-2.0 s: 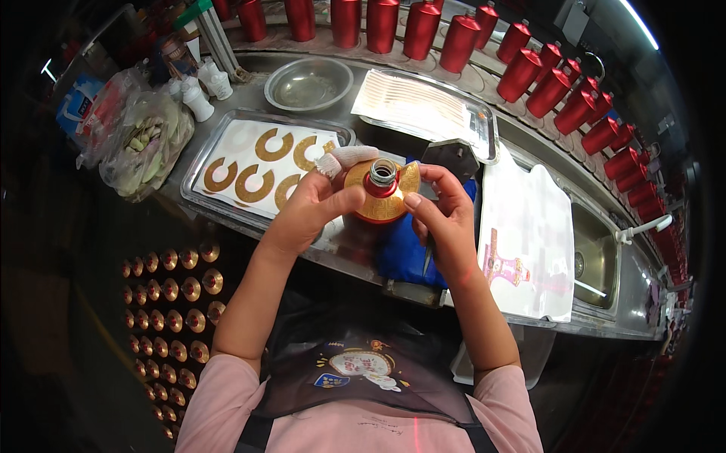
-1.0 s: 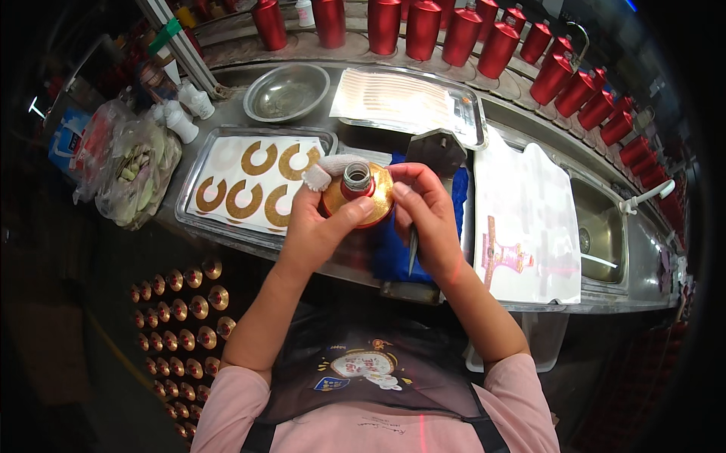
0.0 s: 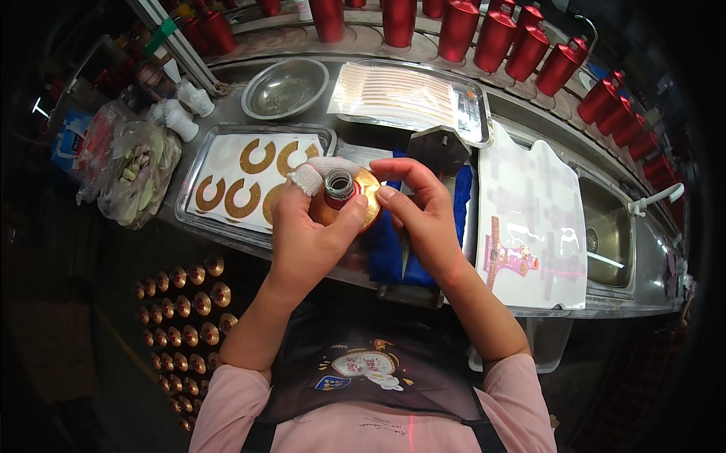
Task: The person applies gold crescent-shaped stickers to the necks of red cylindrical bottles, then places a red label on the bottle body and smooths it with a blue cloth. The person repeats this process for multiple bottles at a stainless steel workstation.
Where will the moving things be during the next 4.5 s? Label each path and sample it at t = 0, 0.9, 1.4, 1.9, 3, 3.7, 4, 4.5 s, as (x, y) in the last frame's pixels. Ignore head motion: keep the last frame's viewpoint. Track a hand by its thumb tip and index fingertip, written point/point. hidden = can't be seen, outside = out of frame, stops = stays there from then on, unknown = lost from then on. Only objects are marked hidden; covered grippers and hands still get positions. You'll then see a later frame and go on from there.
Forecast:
gold crescent sticker: (365, 197) (364, 194) (362, 187) (326, 212) (363, 191) (364, 190) (364, 189) (354, 215)
dark blue scraper card: (404, 256) (415, 266) (409, 262) (413, 258) (404, 245) (410, 256) (407, 253) (422, 206)
left hand: (360, 200)/(352, 172) (368, 205)/(352, 167) (368, 205)/(351, 169) (368, 205)/(353, 168) (365, 207)/(351, 172) (363, 203)/(352, 172) (362, 203)/(354, 175) (367, 248)/(340, 171)
right hand: (380, 195)/(373, 169) (384, 196)/(373, 184) (379, 201)/(373, 187) (373, 195)/(372, 187) (365, 182)/(369, 173) (377, 198)/(375, 182) (373, 188)/(372, 180) (424, 189)/(420, 174)

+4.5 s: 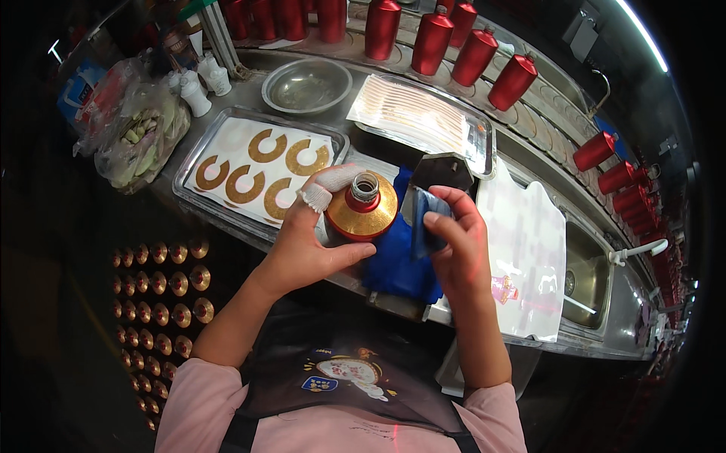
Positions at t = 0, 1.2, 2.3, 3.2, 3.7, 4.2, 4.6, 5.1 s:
red cylindrical bottle: (362, 208) (364, 208) (367, 211) (368, 210) (368, 215) (377, 214) (365, 214) (355, 215)
dark blue scraper card: (428, 221) (430, 187) (370, 235) (402, 235) (390, 239) (388, 246) stops
left hand: (369, 252)/(358, 174) (370, 248)/(362, 179) (380, 243)/(365, 181) (384, 241)/(363, 170) (385, 250)/(370, 178) (391, 246)/(368, 179) (387, 243)/(358, 176) (377, 251)/(358, 178)
right hand: (432, 205)/(430, 192) (421, 181)/(434, 170) (393, 252)/(384, 245) (396, 240)/(401, 231) (382, 244)/(388, 234) (377, 249)/(382, 238) stops

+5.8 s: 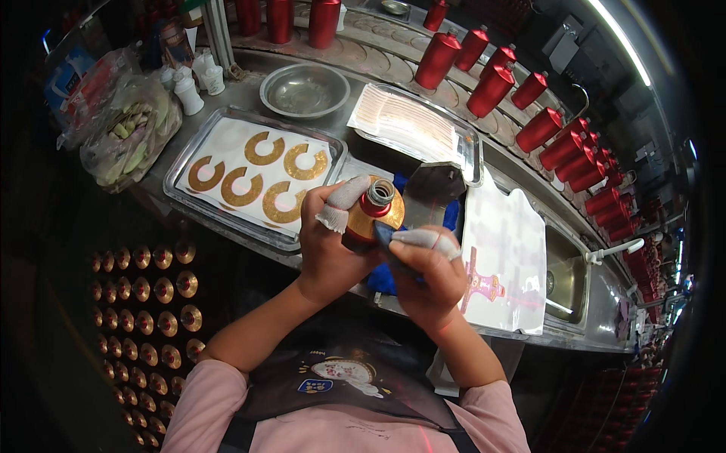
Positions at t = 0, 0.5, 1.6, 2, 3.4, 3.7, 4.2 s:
red cylindrical bottle: (372, 213) (370, 219) (373, 216) (343, 218) (379, 194) (432, 254) (425, 243)
gold crescent sticker: (369, 220) (371, 226) (372, 226) (339, 220) (381, 184) hidden hidden
dark blue scraper card: (390, 242) (424, 199) (383, 150) (380, 162) (450, 299) hidden hidden
left hand: (391, 241)/(364, 182) (376, 256)/(376, 181) (368, 261)/(370, 181) (335, 254)/(321, 187) (393, 237)/(356, 148) (466, 239)/(434, 190) (456, 235)/(421, 186)
right hand: (395, 254)/(400, 243) (412, 192)/(420, 181) (368, 157)/(372, 143) (371, 172)/(378, 150) (451, 283)/(455, 267) (417, 317)/(457, 268) (417, 303)/(450, 257)

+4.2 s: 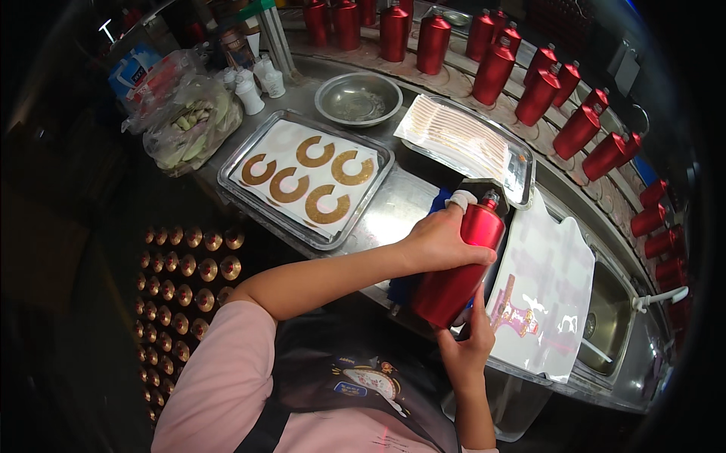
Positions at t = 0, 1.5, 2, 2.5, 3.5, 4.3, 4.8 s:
left hand: (489, 258)/(464, 204) (343, 97)/(343, 106) (379, 93)/(372, 104) (311, 129)/(308, 142) (322, 147)/(316, 157) (402, 124)/(388, 108) (395, 113)/(394, 94)

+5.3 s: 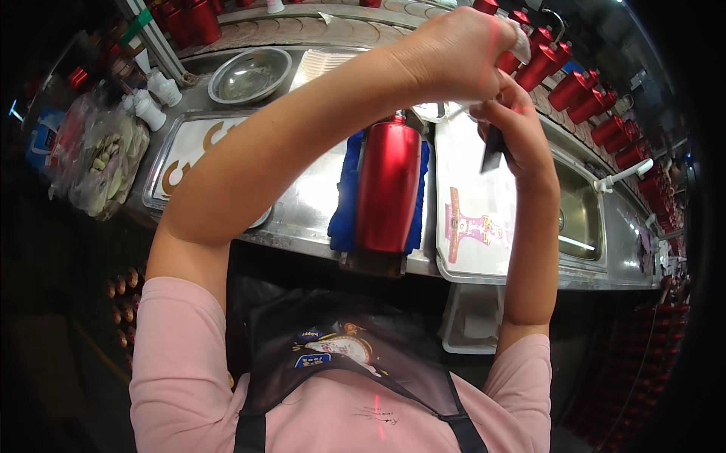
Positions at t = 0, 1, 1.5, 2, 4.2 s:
dark blue scraper card: (492, 149) (435, 298) (442, 304) stops
thin gold strip sticker: (458, 111) (395, 245) (399, 246) (403, 247) (405, 248)
left hand: (485, 68)/(500, 53) (368, 237)/(360, 205) (370, 238)/(356, 187) (375, 235)/(361, 187) (382, 240)/(363, 190)
right hand: (476, 103)/(477, 75) (419, 249)/(425, 255) (425, 252)/(428, 258) (431, 249)/(435, 256) (430, 249)/(434, 256)

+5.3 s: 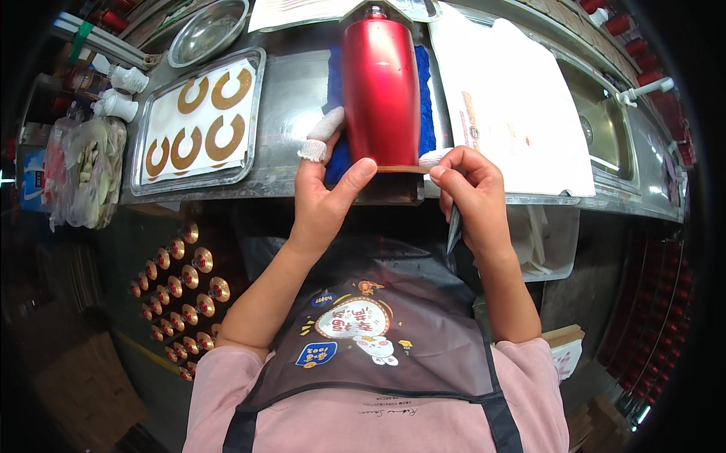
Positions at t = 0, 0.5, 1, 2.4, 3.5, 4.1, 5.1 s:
left hand: (372, 163)/(345, 111) (368, 203)/(369, 168) (359, 203)/(363, 168) (360, 203)/(363, 164) (364, 205)/(350, 150) (367, 194)/(390, 169) (359, 201)/(368, 168)

